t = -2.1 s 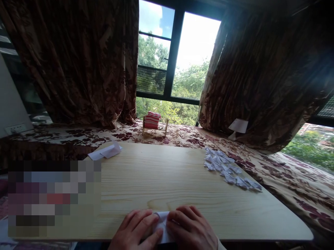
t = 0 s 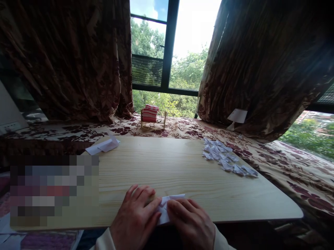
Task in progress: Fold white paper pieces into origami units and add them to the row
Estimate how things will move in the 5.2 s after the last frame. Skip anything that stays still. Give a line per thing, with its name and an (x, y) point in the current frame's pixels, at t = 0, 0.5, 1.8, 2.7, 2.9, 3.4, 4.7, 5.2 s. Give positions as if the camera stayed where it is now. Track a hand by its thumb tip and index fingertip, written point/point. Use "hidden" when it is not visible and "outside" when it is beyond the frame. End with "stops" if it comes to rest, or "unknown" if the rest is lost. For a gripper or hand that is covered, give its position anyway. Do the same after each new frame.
left hand: (157, 210)/(163, 201) (157, 223)/(165, 213) (156, 223)/(166, 214) (154, 222)/(165, 213) (156, 226)/(165, 212) (160, 219)/(165, 204) (161, 228)/(166, 208) (163, 223)/(171, 203)
right hand: (171, 218)/(165, 213) (168, 211)/(168, 214) (165, 210)/(169, 213) (167, 210)/(168, 214) (169, 209)/(166, 214) (170, 214)/(164, 213) (197, 192)/(189, 191) (167, 195)/(165, 186)

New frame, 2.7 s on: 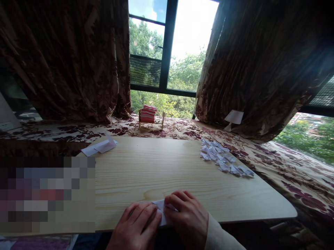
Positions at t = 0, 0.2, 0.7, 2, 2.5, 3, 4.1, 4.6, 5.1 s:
white origami paper piece: (161, 212) (162, 211) (162, 211) (163, 206) (168, 208) (166, 206) stops
left hand: (152, 225)/(163, 215) (154, 228)/(163, 214) (158, 221)/(163, 205) (159, 230)/(164, 209) (161, 225)/(169, 204) (162, 226)/(167, 204) (160, 204)/(163, 210) (157, 204)/(163, 209) (156, 205)/(162, 211)
right hand: (165, 212)/(166, 215) (167, 211)/(164, 216) (168, 216)/(162, 214) (195, 193)/(187, 192) (165, 196)/(163, 188) (165, 188)/(162, 189) (168, 204)/(165, 204) (171, 224)/(169, 211) (171, 223)/(168, 212)

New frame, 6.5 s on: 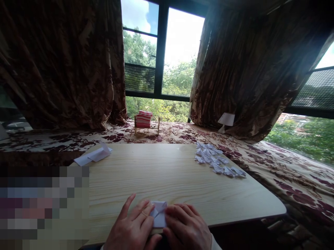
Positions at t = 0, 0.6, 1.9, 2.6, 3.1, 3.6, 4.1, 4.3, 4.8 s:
white origami paper piece: (158, 214) (158, 215) (154, 221) (150, 222) (153, 205) (156, 210) (153, 198) (153, 201) (156, 205)
left hand: (158, 232)/(156, 224) (155, 229)/(158, 219) (146, 222)/(154, 218) (144, 220)/(143, 221) (150, 193)/(151, 206) (149, 199)/(150, 212) (148, 196)/(148, 206) (150, 198)/(151, 209) (153, 196)/(154, 204)
right hand: (166, 227)/(164, 221) (161, 210)/(158, 203) (158, 212)/(161, 207) (158, 214)/(156, 217) (157, 196)/(158, 202) (155, 187)/(159, 200) (157, 189)/(158, 195) (156, 189)/(158, 196) (160, 189)/(159, 199)

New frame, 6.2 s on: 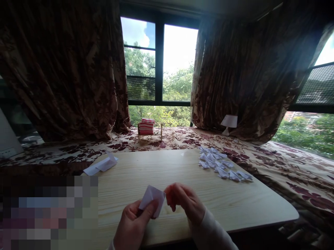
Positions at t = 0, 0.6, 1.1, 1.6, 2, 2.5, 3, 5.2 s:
white origami paper piece: (152, 201) (161, 200) (162, 200) (160, 206) (165, 204) (163, 204) (160, 214) hidden
left hand: (161, 203)/(160, 217) (155, 198)/(155, 207) (156, 197)/(157, 202) (160, 205)/(160, 197) (155, 205)/(159, 200) (158, 203)/(160, 195) (155, 201)/(156, 203) unknown
right hand: (169, 184)/(165, 200) (168, 186)/(165, 188) (172, 197)/(169, 186) (164, 205)/(159, 196) (171, 191)/(169, 200) (170, 191)/(166, 199) (164, 218)/(158, 204) unknown

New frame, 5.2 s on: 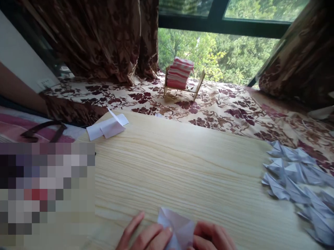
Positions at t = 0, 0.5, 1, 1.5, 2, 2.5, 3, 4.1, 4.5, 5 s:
white origami paper piece: hidden hidden (177, 247) outside outside outside outside outside outside outside

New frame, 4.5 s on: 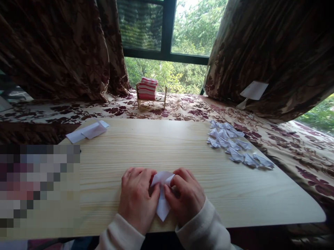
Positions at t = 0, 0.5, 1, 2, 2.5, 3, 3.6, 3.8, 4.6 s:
white origami paper piece: (162, 194) (164, 194) (164, 195) (164, 193) (163, 189) (164, 184) (163, 187) (162, 188) (164, 193)
left hand: (157, 182)/(159, 179) (152, 205)/(160, 195) (162, 208)/(166, 191) (156, 210)/(160, 192) (154, 193)/(161, 189) (152, 192)/(159, 185) (166, 202)/(167, 186) (167, 202)/(167, 184) (153, 187)/(157, 187)
right hand: (169, 184)/(171, 192) (170, 184)/(172, 191) (172, 189)/(166, 189) (178, 183)/(170, 174) (164, 190)/(159, 187) (175, 176)/(174, 178) (171, 183)/(170, 184) (170, 184)/(165, 183) (172, 183)/(175, 192)

